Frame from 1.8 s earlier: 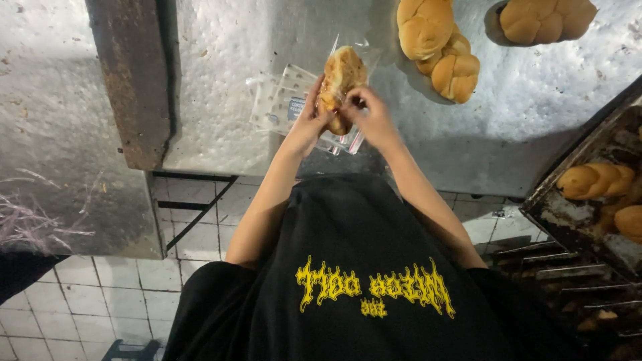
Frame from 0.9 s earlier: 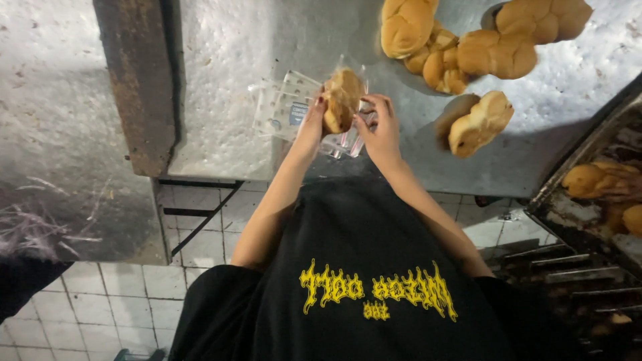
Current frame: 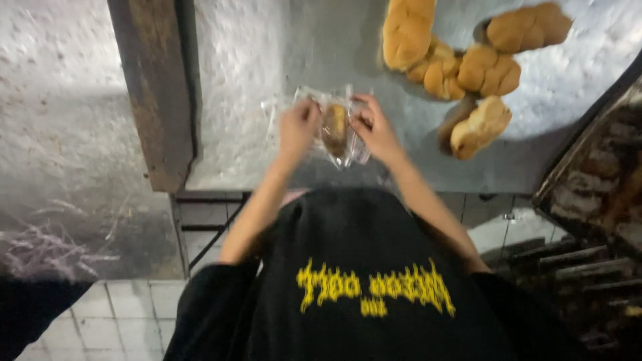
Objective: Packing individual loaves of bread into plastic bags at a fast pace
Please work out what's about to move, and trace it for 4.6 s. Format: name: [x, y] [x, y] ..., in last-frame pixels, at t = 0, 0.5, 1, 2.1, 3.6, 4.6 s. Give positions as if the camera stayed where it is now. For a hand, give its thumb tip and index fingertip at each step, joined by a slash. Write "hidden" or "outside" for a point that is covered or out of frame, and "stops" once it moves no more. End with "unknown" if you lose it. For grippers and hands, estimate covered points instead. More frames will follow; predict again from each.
braided bread loaf: [408, 31] [395, 39] [363, 96] [361, 144] [345, 141] [314, 127]
clear plastic bread bag: hidden [332, 134] [316, 124] [315, 126] [328, 105] [319, 93]
left hand: [315, 106]/[318, 115] [253, 123]/[251, 110] [330, 129]/[332, 124] [330, 133]/[328, 131] [344, 140]/[338, 138] [327, 102]/[334, 92]
right hand: [352, 120]/[354, 98] [400, 45]/[432, 20] [353, 136]/[368, 100] [347, 148]/[350, 125] [343, 126]/[358, 106] [334, 125]/[347, 105]

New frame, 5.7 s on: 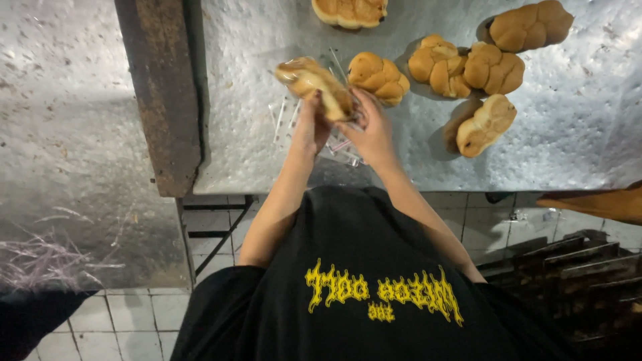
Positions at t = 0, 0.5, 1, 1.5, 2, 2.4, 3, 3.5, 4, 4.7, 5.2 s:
braided bread loaf: [316, 88] [261, 93] hidden hidden hidden hidden hidden hidden hidden hidden hidden
clear plastic bread bag: [312, 86] [257, 92] hidden hidden hidden hidden hidden hidden hidden hidden hidden
braided bread loaf: [378, 77] [369, 69] [390, 84] [380, 111] [373, 137] [370, 135] [360, 123] [349, 98] [339, 81] [310, 128] hidden
clear plastic bread bag: hidden [333, 113] [333, 113] [330, 118] [328, 113] [327, 115] [342, 95] [337, 88] [337, 78] [315, 125] hidden
braided bread loaf: [440, 66] [440, 66] [440, 66] [440, 66] [440, 66] [440, 66] [440, 66] [440, 66] [440, 66] [440, 66] [426, 59]
left hand: [326, 90]/[331, 83] [208, 95]/[235, 102] [320, 134]/[327, 124] [346, 132]/[346, 130] [346, 129]/[344, 128] [353, 131]/[351, 128] [360, 104]/[359, 99] [360, 117]/[362, 106] [346, 92]/[354, 87] [327, 138]/[330, 158] unknown
right hand: [335, 117]/[349, 89] [366, 80]/[376, 66] [387, 106]/[403, 79] [371, 128]/[387, 91] [367, 154]/[371, 123] [363, 151]/[371, 122] [356, 133]/[374, 104] [352, 123]/[371, 98] [362, 117]/[383, 81] [323, 135]/[329, 125] [424, 72]/[444, 37]

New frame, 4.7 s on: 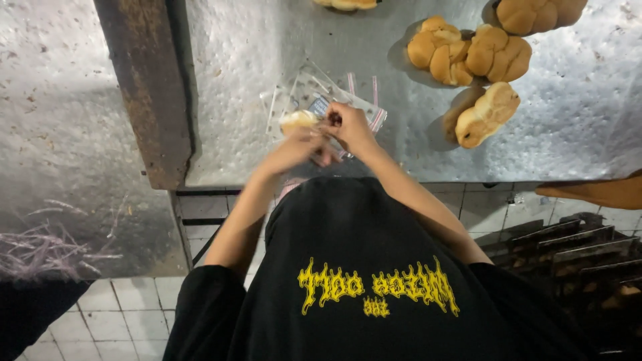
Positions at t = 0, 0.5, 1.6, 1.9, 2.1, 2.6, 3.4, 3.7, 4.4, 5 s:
braided bread loaf: [440, 51] [428, 45] [403, 102] [403, 127] [380, 142] [375, 149] [335, 114] [348, 98] [337, 86] [329, 99]
clear plastic bread bag: hidden [329, 108] [324, 106] [326, 110] [328, 108] [324, 110] [311, 80] [338, 82] [329, 80] [332, 100]
right hand: [319, 129]/[325, 119] [426, 60]/[450, 21] [378, 102]/[391, 80] [382, 133]/[403, 100] [358, 147]/[373, 120] [351, 152]/[361, 130] [332, 136]/[364, 92] [351, 118]/[368, 97] [351, 114]/[371, 90] [378, 108]/[382, 89]

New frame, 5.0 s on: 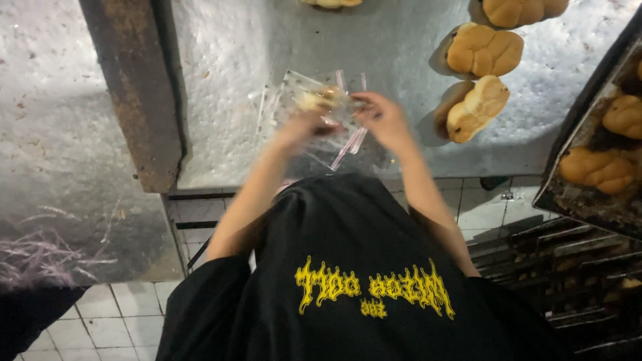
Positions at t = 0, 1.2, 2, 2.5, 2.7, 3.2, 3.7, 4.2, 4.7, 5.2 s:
braided bread loaf: [478, 108] [366, 132] [339, 119] [332, 101] [333, 92] [326, 86] [304, 68] [293, 89] hidden hidden
clear plastic bread bag: hidden [314, 115] [314, 95] [312, 84] [320, 73] [311, 66] [302, 66] [296, 91] hidden hidden
braided bread loaf: hidden [354, 38] [354, 38] [354, 38] [354, 38] [354, 38] [354, 38] [354, 38] [357, 42] [383, 96]
left hand: [323, 115]/[330, 118] [328, 124]/[326, 124] [328, 96]/[312, 89] [310, 82]/[323, 80] [334, 82]/[338, 82] [315, 77]/[323, 75] [300, 66]/[313, 63] [288, 110]/[287, 110] [315, 110]/[327, 98] [329, 125]/[328, 111]
right hand: [367, 110]/[371, 91] [347, 144]/[353, 117] [334, 118]/[346, 92] [341, 116]/[352, 91] [340, 109]/[353, 88] [329, 106]/[345, 83] [327, 107]/[338, 78] [329, 100]/[339, 77] [351, 71]/[354, 30] [362, 115]/[380, 79]

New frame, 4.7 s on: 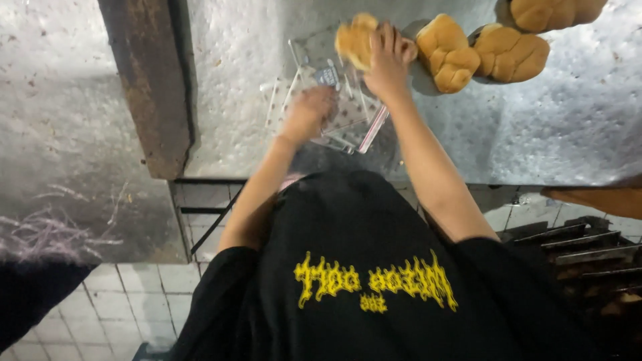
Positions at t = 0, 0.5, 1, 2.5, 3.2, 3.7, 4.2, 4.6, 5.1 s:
braided bread loaf: [371, 43] [393, 100] [370, 123] [326, 84] [316, 102] [320, 97] hidden hidden hidden
clear plastic bread bag: [336, 108] [325, 110] [317, 107] [320, 79] [315, 102] [322, 98] hidden hidden hidden
braided bread loaf: [447, 53] [447, 53] [447, 53] [447, 53] [447, 53] [447, 53] [445, 54] [411, 98] [394, 112]
left hand: [323, 109]/[336, 98] [336, 124]/[336, 110] [334, 111]/[334, 112] [326, 75]/[334, 72] [343, 101]/[345, 99] [334, 117]/[332, 112] [83, 127]/[53, 139] [346, 123]/[352, 110] [351, 115]/[351, 110]
right hand: [362, 71]/[369, 29] [371, 116]/[392, 81] [352, 135]/[352, 113] [337, 114]/[358, 81] [344, 111]/[342, 92] [345, 99]/[348, 92] [447, 57]/[468, 28] [389, 116]/[410, 87] [375, 121]/[388, 90]

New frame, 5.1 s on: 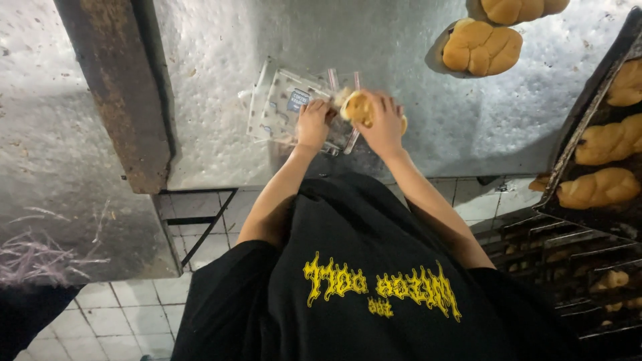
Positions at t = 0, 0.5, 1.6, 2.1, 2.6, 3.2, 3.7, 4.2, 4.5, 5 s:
braided bread loaf: [372, 112] [363, 123] [325, 103] [319, 95] [326, 78] [318, 60] [268, 68] hidden hidden hidden
clear plastic bread bag: [309, 108] [307, 108] [304, 80] [307, 69] [312, 56] [307, 45] [268, 67] hidden hidden hidden
braided bread loaf: hidden hidden [372, 39] [372, 39] [372, 39] [372, 39] [372, 39] [365, 42] [369, 103] [380, 101]
left hand: [331, 116]/[331, 111] [333, 114]/[331, 113] [306, 82]/[299, 75] [319, 75]/[321, 70] [341, 79]/[336, 72] [325, 77]/[325, 69] [275, 69]/[287, 64] [186, 81]/[184, 67] [323, 143]/[326, 125] [316, 107]/[316, 101]
right hand: [355, 122]/[365, 90] [346, 128]/[353, 99] [327, 115]/[341, 92] [319, 105]/[337, 83] [328, 89]/[352, 73] [333, 96]/[351, 69] [332, 96]/[348, 66] [363, 61]/[378, 47] [372, 126]/[372, 104] [355, 111]/[374, 75]

